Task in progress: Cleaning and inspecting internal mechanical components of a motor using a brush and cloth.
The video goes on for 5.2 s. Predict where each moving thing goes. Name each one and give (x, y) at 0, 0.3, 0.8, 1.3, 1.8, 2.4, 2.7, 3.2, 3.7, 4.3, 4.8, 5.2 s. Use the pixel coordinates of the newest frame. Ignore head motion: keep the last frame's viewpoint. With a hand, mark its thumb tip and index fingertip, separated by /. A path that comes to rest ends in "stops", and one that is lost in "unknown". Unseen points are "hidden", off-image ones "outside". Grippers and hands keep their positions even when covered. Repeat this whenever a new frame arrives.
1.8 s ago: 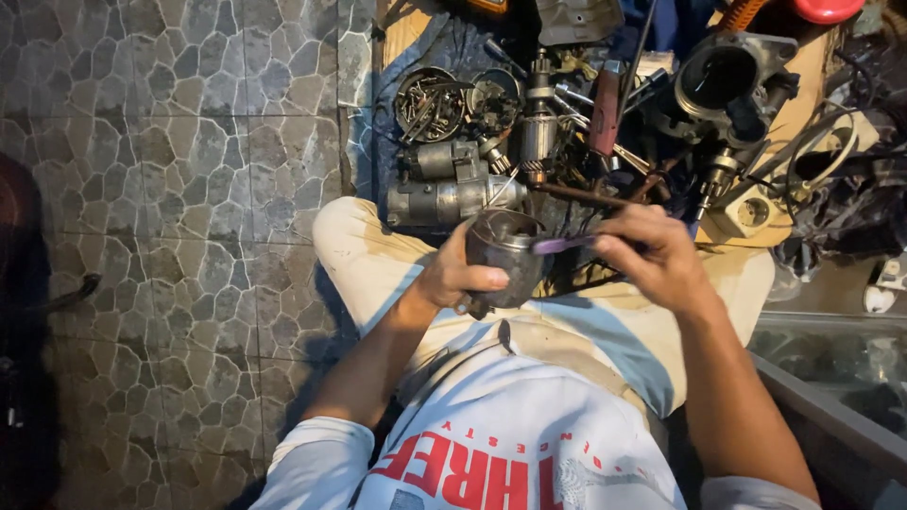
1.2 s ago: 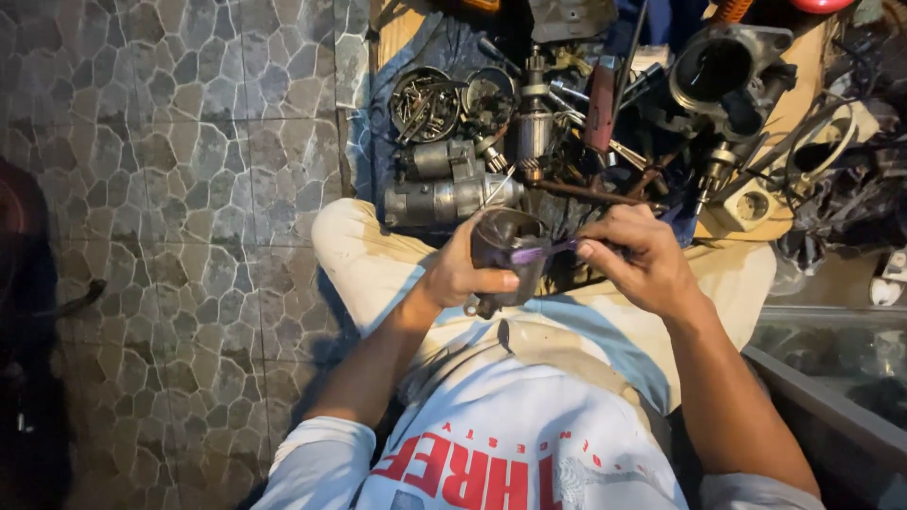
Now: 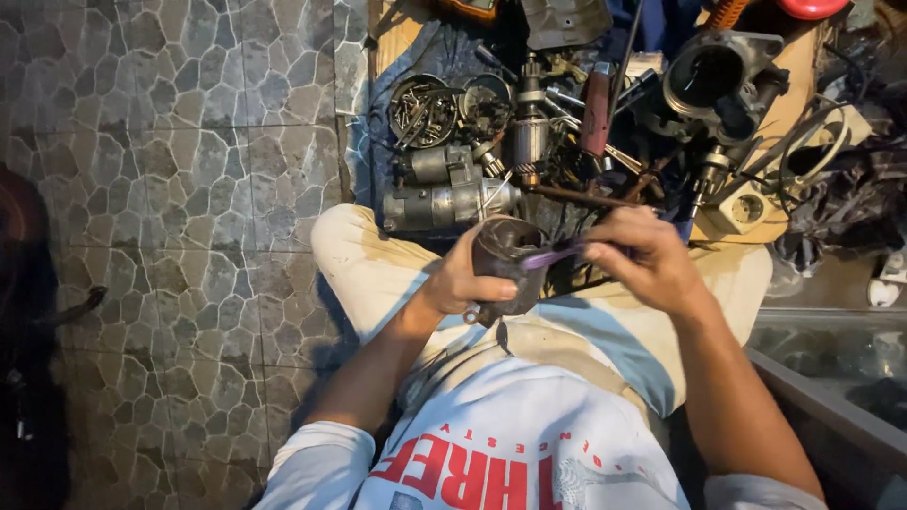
purple toothbrush: (563, 254) (584, 247) (585, 237) (562, 242) (541, 257) (558, 258) (548, 250) (555, 242) (547, 249) (576, 239) (539, 250) (552, 254)
left hand: (518, 302)/(525, 232) (514, 298)/(520, 226) (488, 285)/(518, 232) (493, 270)/(512, 248) (511, 307)/(522, 231) (525, 307)/(522, 220) (523, 298)/(524, 228) (514, 299)/(523, 232) (522, 295)/(527, 233) (515, 292)/(513, 226) (529, 289)/(524, 224) (518, 295)/(516, 230)
right hand: (588, 251)/(584, 243) (601, 247)/(597, 241) (609, 241)/(606, 238) (587, 246)/(584, 243) (573, 253)/(574, 250) (587, 252)/(590, 245) (579, 250)/(579, 241) (585, 244)/(584, 238) (574, 248)/(573, 241) (602, 240)/(602, 236) (569, 247)/(569, 242) (582, 250)/(582, 241)

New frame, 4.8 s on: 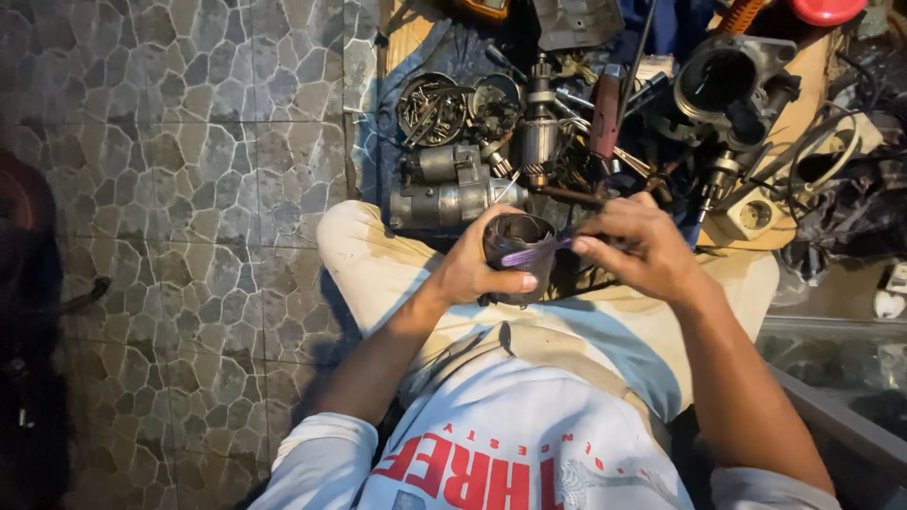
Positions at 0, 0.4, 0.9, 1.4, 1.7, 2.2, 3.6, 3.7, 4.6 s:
right hand: (574, 246)/(574, 241) (587, 249)/(587, 240) (582, 250)/(584, 241) (583, 250)/(584, 241) (568, 257)/(574, 247) (586, 248)/(589, 239) (591, 248)/(593, 238) (579, 250)/(580, 240) (585, 247)/(588, 240)

